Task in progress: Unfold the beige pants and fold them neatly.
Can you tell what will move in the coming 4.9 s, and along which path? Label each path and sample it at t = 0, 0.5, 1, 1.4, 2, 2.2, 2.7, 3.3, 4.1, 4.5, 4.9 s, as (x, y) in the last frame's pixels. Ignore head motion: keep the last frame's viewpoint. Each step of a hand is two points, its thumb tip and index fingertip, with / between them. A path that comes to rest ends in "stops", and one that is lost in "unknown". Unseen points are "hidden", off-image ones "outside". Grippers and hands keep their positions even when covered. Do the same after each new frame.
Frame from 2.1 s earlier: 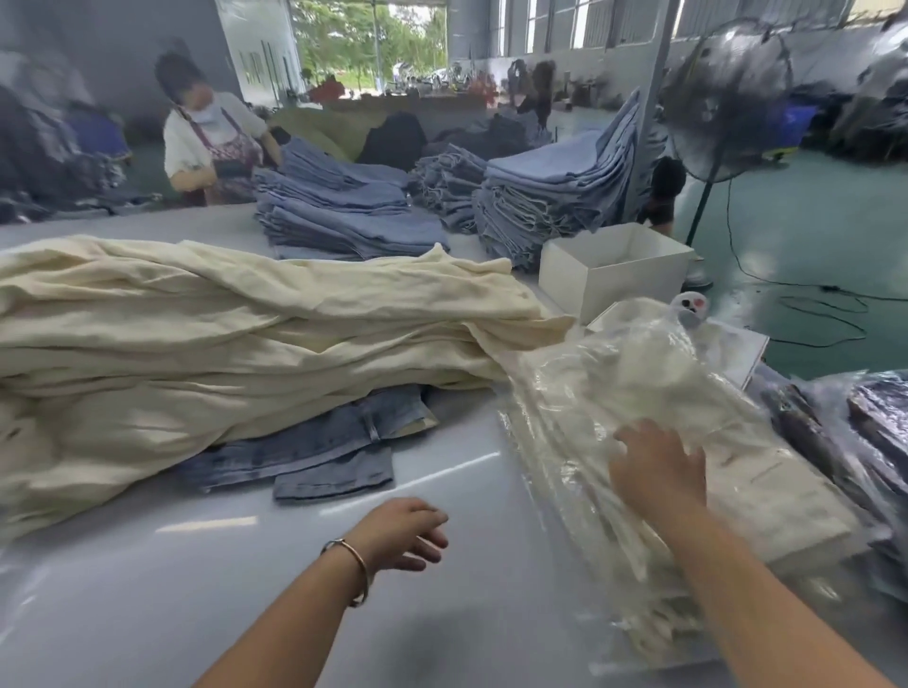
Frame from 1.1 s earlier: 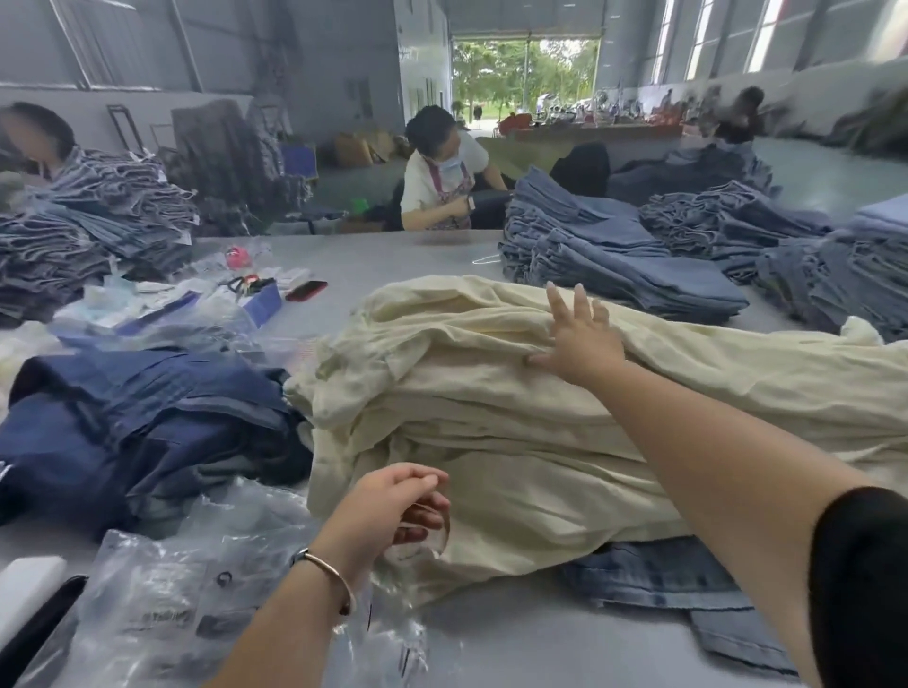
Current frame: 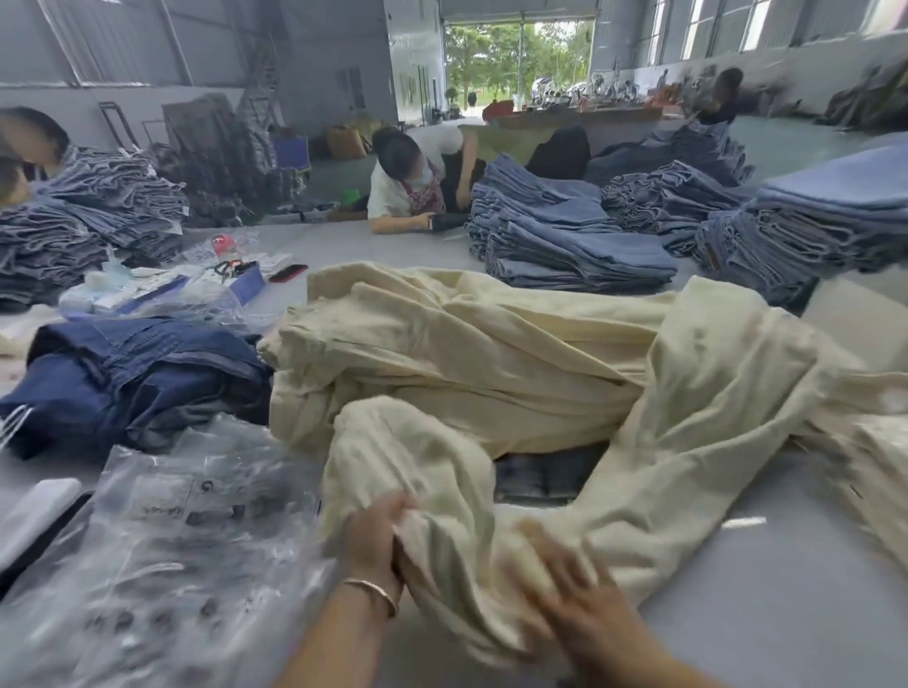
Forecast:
beige pants: (567, 532) (648, 653) (566, 536) (471, 687) (342, 661) (341, 659) (399, 568) (449, 582) outside outside outside
left hand: (417, 507)/(427, 496) (475, 625)/(530, 616) (261, 562)/(300, 567) outside outside/(165, 621) outside/(190, 638) (64, 674)/(108, 626) (232, 606)/(205, 603) (157, 677)/(117, 684) (105, 664)/(102, 629) outside
right hand: (501, 604)/(495, 524) (634, 650)/(607, 611) outside (553, 617)/(542, 550) (353, 594)/(377, 511) (348, 598)/(369, 543) (426, 419)/(439, 391) (366, 685)/(379, 676) outside/(417, 657) outside/(449, 660) outside

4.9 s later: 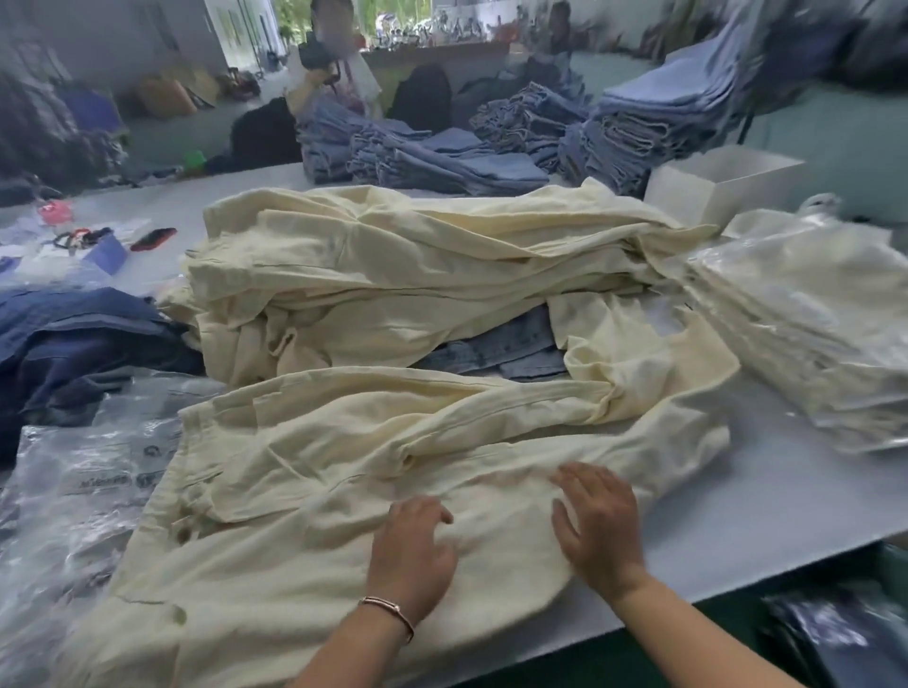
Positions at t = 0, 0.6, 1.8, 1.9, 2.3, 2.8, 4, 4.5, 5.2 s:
beige pants: (440, 482) (490, 445) (562, 435) (551, 450) (527, 464) (498, 448) (552, 419) (522, 448) (430, 449)
left hand: (451, 532)/(452, 509) (628, 458)/(588, 422) (568, 419)/(542, 405) (591, 436)/(542, 425) (570, 447)/(546, 445) (508, 387)/(508, 404) (529, 392)/(513, 375) (441, 449)/(437, 450) (195, 432)/(183, 409)
right hand: (561, 512)/(551, 488) (752, 388)/(728, 341) (794, 325)/(785, 304) (730, 388)/(726, 363) (718, 474)/(695, 432) (554, 349)/(550, 323) (757, 327)/(779, 263) (677, 382)/(663, 376) (380, 389)/(371, 369)

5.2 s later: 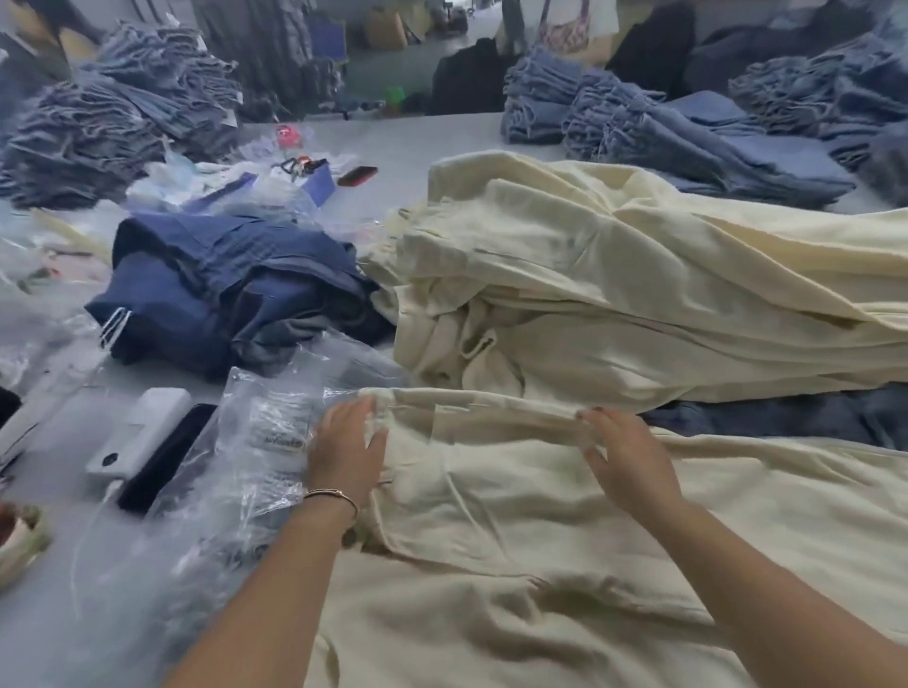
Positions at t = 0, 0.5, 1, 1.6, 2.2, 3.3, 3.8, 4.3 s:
beige pants: (653, 567) (624, 555) outside outside outside outside outside (899, 670)
left hand: (379, 427)/(372, 394) (369, 411)/(374, 405) (272, 499)/(285, 482) outside outside/(238, 661) (480, 644)/(497, 639) (887, 653)/(884, 652) outside
right hand: (591, 447)/(583, 414) (609, 403)/(612, 405) (701, 536)/(756, 546) outside outside outside outside outside/(903, 558)

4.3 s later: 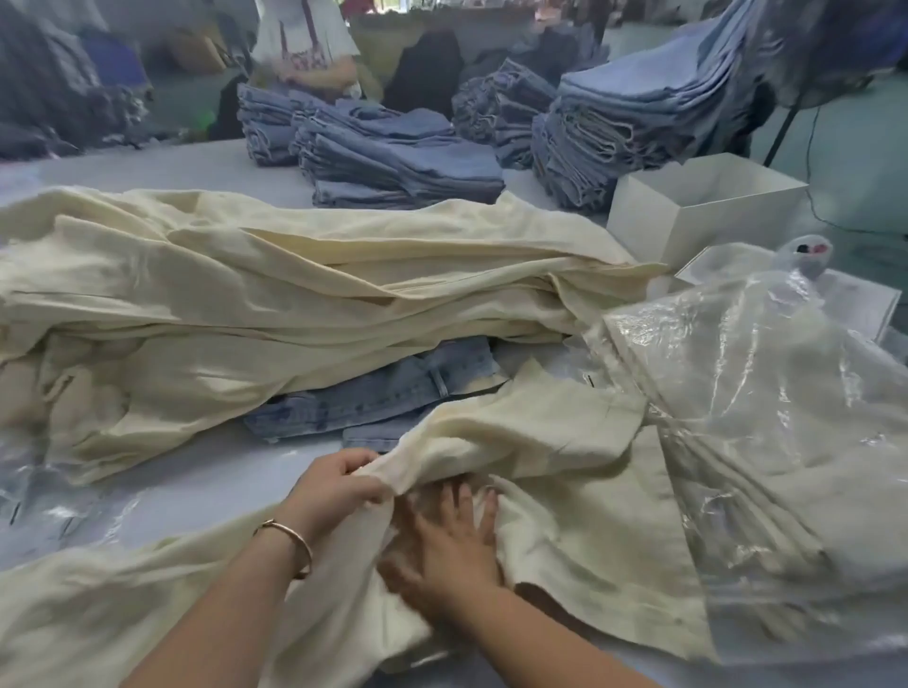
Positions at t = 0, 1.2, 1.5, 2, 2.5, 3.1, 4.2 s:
beige pants: (326, 582) (468, 547) (437, 539) (485, 557) (531, 600) (543, 562) (347, 580)
left hand: (386, 494)/(388, 485) (594, 371)/(649, 340) (635, 529)/(621, 512) (538, 393)/(514, 370) (658, 380)/(632, 402) (652, 429)/(621, 436) (414, 599)/(408, 598)
right hand: (384, 557)/(402, 484) (705, 343)/(688, 365) (692, 366)/(704, 357) (707, 488)/(680, 480) (765, 588)/(719, 558) (788, 536)/(791, 501) (660, 450)/(649, 399)

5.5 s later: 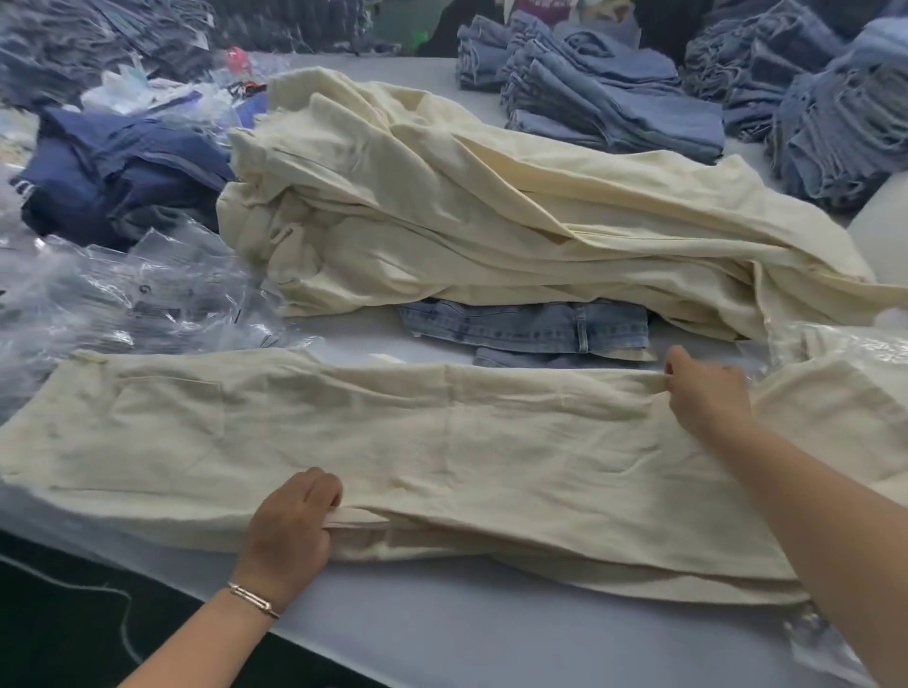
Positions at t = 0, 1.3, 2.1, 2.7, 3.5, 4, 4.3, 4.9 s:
beige pants: (447, 461) (386, 458) (473, 450) (289, 446) (278, 453) (293, 458) (291, 454) (276, 448)
left hand: (304, 526)/(327, 511) (279, 449)/(296, 419) (414, 444)/(411, 427) (334, 390)/(370, 413) (304, 457)/(283, 446) (83, 449)/(94, 445) (62, 440)/(4, 447) (78, 389)/(68, 401)
right hand: (691, 383)/(679, 377) (447, 511)/(477, 448) outside (365, 387)/(384, 406) (461, 446)/(490, 411) (275, 436)/(302, 385) (275, 457)/(314, 430) (274, 435)/(302, 392)

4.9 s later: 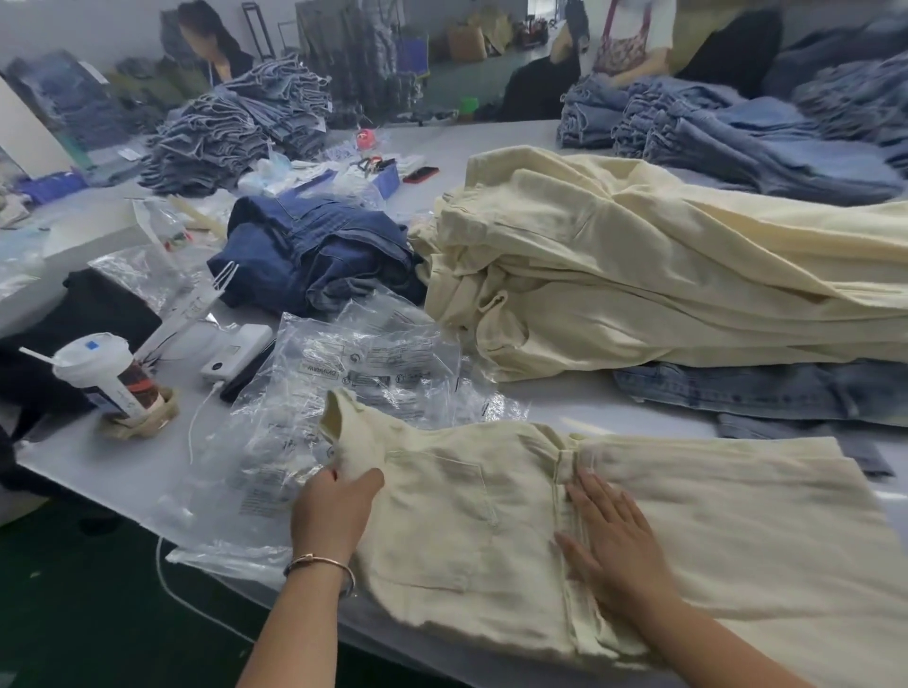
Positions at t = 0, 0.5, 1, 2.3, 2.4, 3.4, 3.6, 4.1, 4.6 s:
beige pants: (596, 539) (738, 542) (761, 573) (742, 547) stops
clear plastic bag: (319, 426) (319, 426) (319, 426) (319, 426) (319, 426) (319, 426) (346, 447) (344, 441) (366, 442)
left hand: (376, 473)/(368, 486) (810, 536)/(788, 509) (659, 497)/(645, 447) (634, 468)/(606, 425) (645, 488)/(609, 441) (464, 552)/(458, 488) (437, 538)/(444, 489) (424, 523)/(432, 523) (522, 496)/(535, 498)
right hand: (558, 519)/(566, 469) (791, 498)/(779, 471) outside (730, 522)/(753, 498) (731, 512)/(753, 473) (659, 561)/(642, 494) (646, 558)/(641, 499) (644, 547)/(644, 490) (600, 535)/(599, 520)

